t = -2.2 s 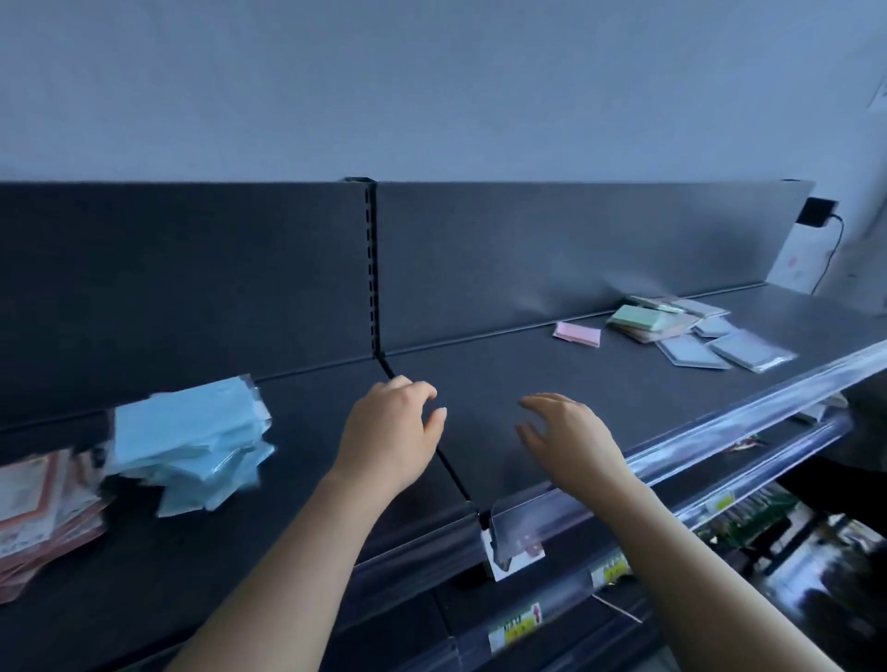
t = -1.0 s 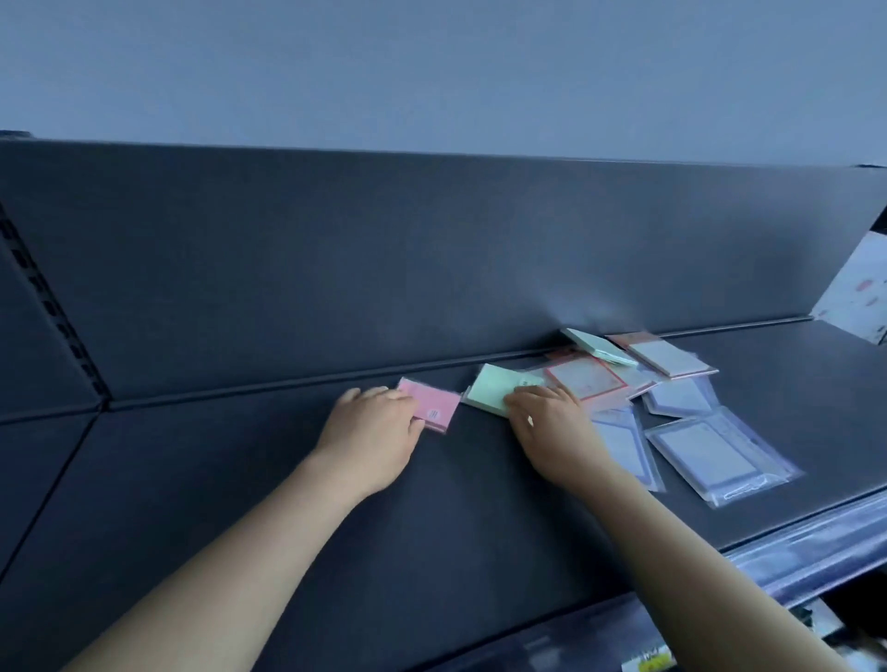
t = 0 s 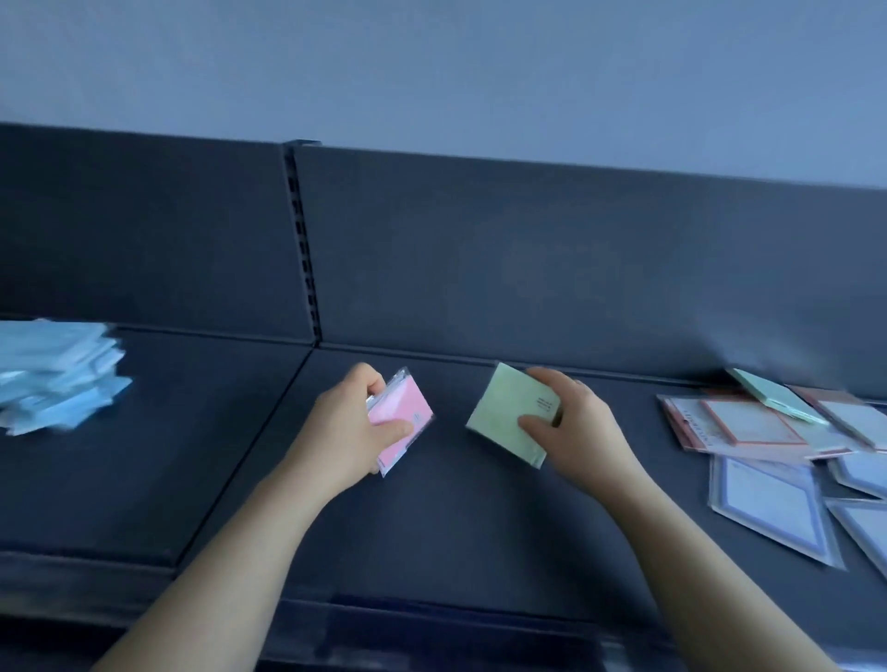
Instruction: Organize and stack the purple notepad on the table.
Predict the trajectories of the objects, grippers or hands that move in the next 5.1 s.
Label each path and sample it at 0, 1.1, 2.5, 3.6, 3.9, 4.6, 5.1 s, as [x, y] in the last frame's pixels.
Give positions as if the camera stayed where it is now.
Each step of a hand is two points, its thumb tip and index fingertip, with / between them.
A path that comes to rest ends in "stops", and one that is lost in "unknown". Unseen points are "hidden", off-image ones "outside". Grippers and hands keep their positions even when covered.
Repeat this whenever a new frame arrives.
pink notepad: [399, 417] outside outside hidden hidden hidden hidden
green notepad: [514, 413] outside outside outside stops
orange-bordered notepad: [737, 425] [737, 425] [737, 425] [737, 425] [737, 425] [737, 425] [676, 425]
left hand: [410, 421]/[383, 401] outside outside outside [139, 409]/[169, 381] [472, 390]/[480, 370] [620, 400]/[602, 378]
right hand: [528, 414]/[521, 370] outside outside [10, 397]/[63, 359] [215, 446]/[259, 407] [581, 447]/[605, 429] [733, 453]/[707, 438]

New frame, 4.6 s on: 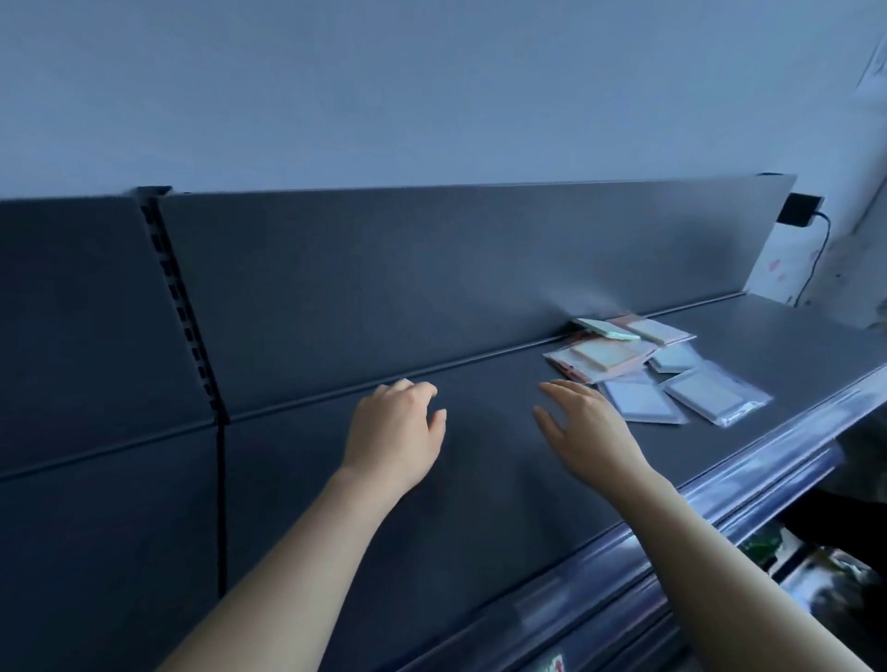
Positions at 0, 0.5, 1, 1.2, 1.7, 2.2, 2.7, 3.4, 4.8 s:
orange-bordered notepad: [585, 364] [574, 369] [562, 398] [560, 398] [514, 416] [454, 423] [80, 604] outside outside
orange-bordered notepad: [617, 353] [617, 353] [598, 360] [591, 362] [555, 381] [527, 365] [270, 457] outside outside
left hand: [442, 400]/[434, 381] [538, 366]/[515, 355] [584, 401]/[525, 387] [578, 403]/[528, 389] [526, 419]/[490, 407] [450, 423]/[425, 393] outside unknown
right hand: [537, 412]/[542, 391] [610, 377]/[589, 373] [603, 370]/[612, 368] [589, 376]/[593, 363] [558, 395]/[552, 350] [525, 370]/[523, 334] [322, 426]/[303, 400] outside outside

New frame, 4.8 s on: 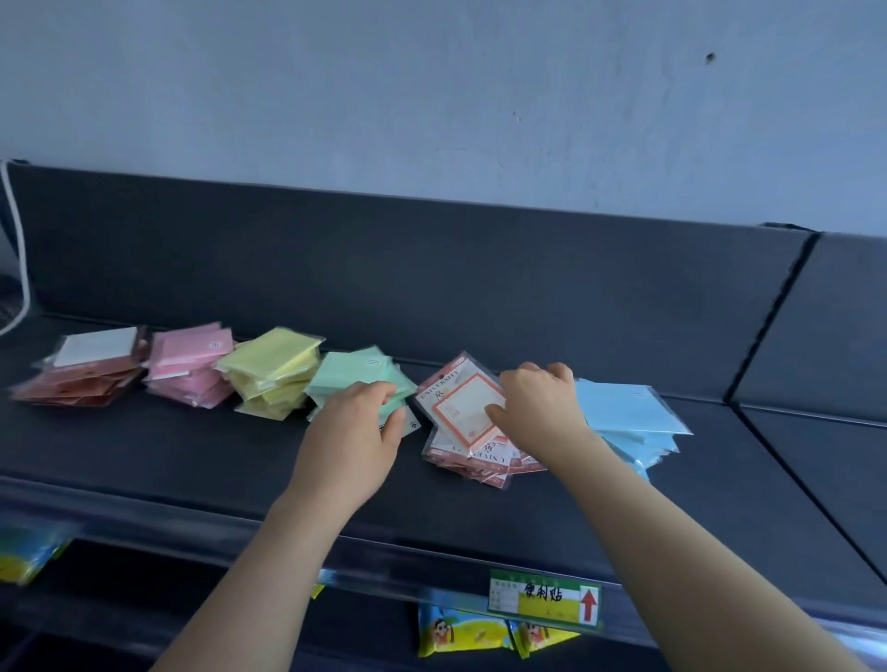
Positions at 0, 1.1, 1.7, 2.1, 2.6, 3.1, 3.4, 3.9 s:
orange-bordered notepad: [466, 402] [484, 416] stops
left hand: [399, 401]/[391, 376] [874, 485]/[839, 454] outside outside outside outside outside outside
right hand: [497, 398]/[509, 401] outside outside outside outside outside outside outside

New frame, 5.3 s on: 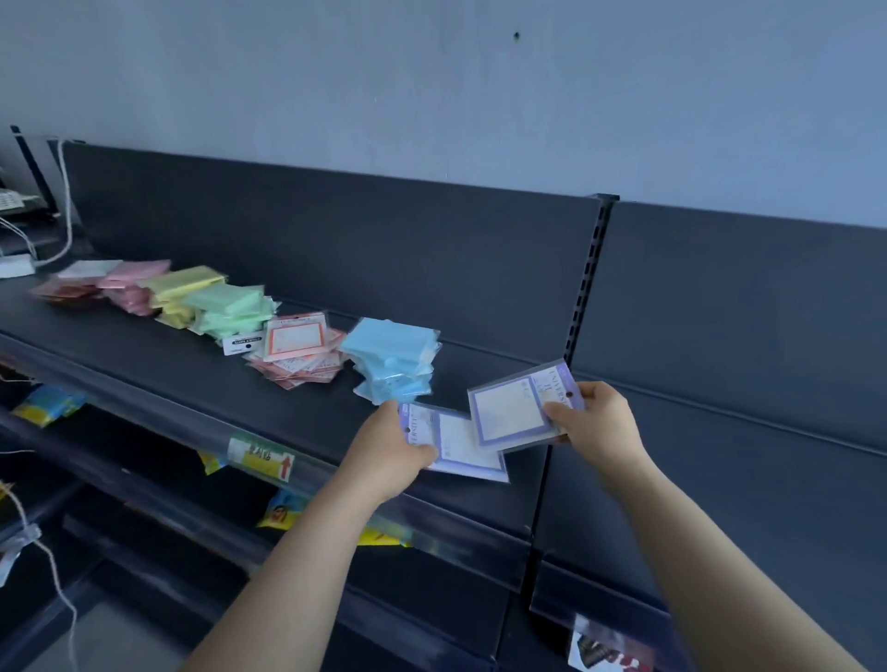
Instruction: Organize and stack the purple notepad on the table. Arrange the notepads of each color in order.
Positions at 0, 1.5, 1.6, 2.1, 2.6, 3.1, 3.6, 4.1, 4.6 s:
purple-bordered notepad: [525, 406] [498, 409] stops
red notepad with white sheet: outside outside outside outside outside outside outside outside [788, 455]
red notepad with white sheet: outside outside outside outside outside outside outside outside [874, 440]
left hand: [433, 446]/[419, 424] [663, 435]/[665, 427] [715, 446]/[713, 438] outside outside outside outside outside [776, 447]/[783, 447]
right hand: [553, 408]/[557, 401] [749, 476]/[760, 451] [808, 490]/[820, 456] outside outside outside outside outside outside

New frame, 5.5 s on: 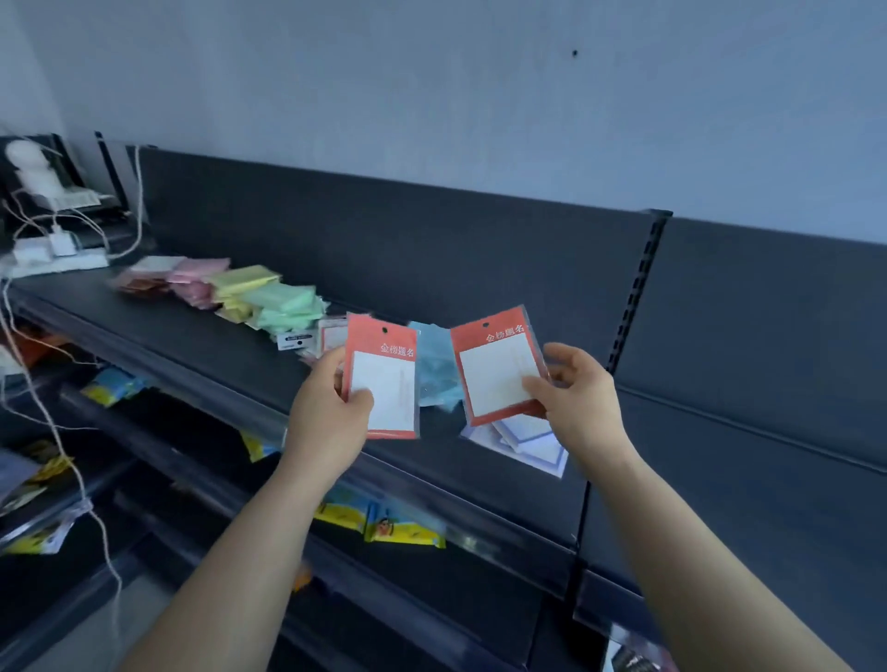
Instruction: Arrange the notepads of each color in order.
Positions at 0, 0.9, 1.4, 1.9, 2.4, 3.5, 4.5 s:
red notepad with white sheet: [381, 377] [278, 309] [276, 301] [219, 306] [110, 260] [115, 259] hidden
red notepad with white sheet: [499, 364] [400, 286] [376, 283] [304, 279] [196, 251] [135, 258] hidden
left hand: [360, 390]/[368, 349] [253, 311]/[253, 293] [252, 302]/[256, 286] [193, 306]/[192, 288] [88, 266]/[84, 248] [100, 255]/[109, 250] [389, 344]/[406, 333]
right hand: [534, 380]/[541, 351] [425, 297]/[424, 286] [398, 291]/[400, 280] [329, 285]/[328, 277] [221, 255]/[221, 247] [164, 249]/[177, 246] [446, 375]/[472, 365]

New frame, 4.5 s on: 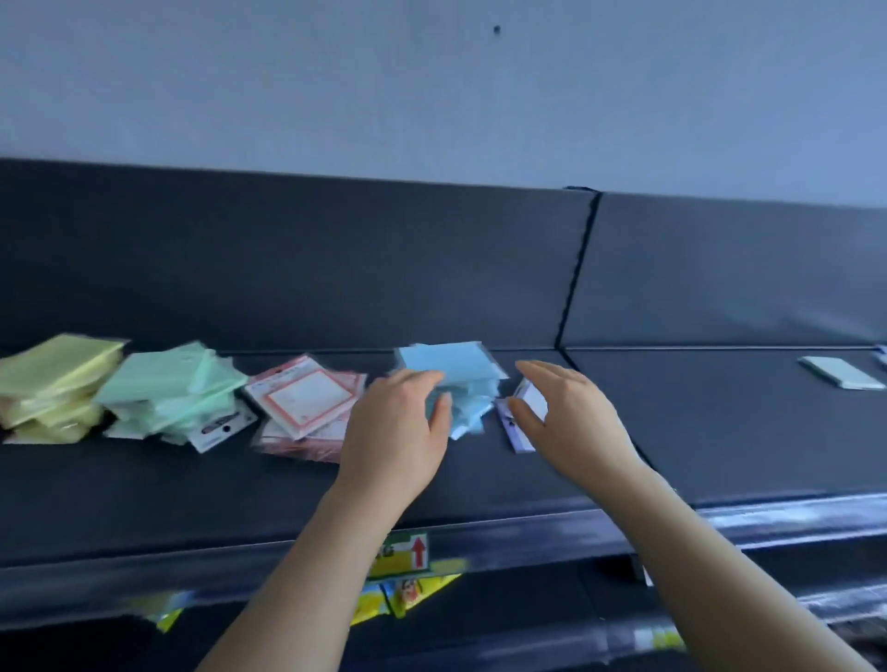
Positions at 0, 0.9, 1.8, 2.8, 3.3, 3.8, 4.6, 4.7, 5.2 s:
green notepad: [840, 371] [840, 371] [854, 376] [842, 374] [808, 378] [727, 376] [527, 407] [528, 408] [509, 422]
bunch of purple-bordered notepads: hidden outside outside outside outside [841, 378] [687, 335] [674, 345] [614, 388]
left hand: [442, 386]/[442, 364] [712, 354]/[702, 343] [855, 379]/[798, 368] [840, 386]/[801, 354] [801, 392]/[774, 368] [719, 390]/[690, 367] [521, 416]/[490, 386] [520, 414]/[488, 384] [493, 423]/[471, 417]
right hand: [515, 395]/[523, 375] [773, 381]/[777, 365] outside [885, 390]/outside [832, 400]/[806, 356] [759, 395]/[739, 374] [637, 349]/[630, 336] [624, 357]/[617, 347] [563, 386]/[562, 372]

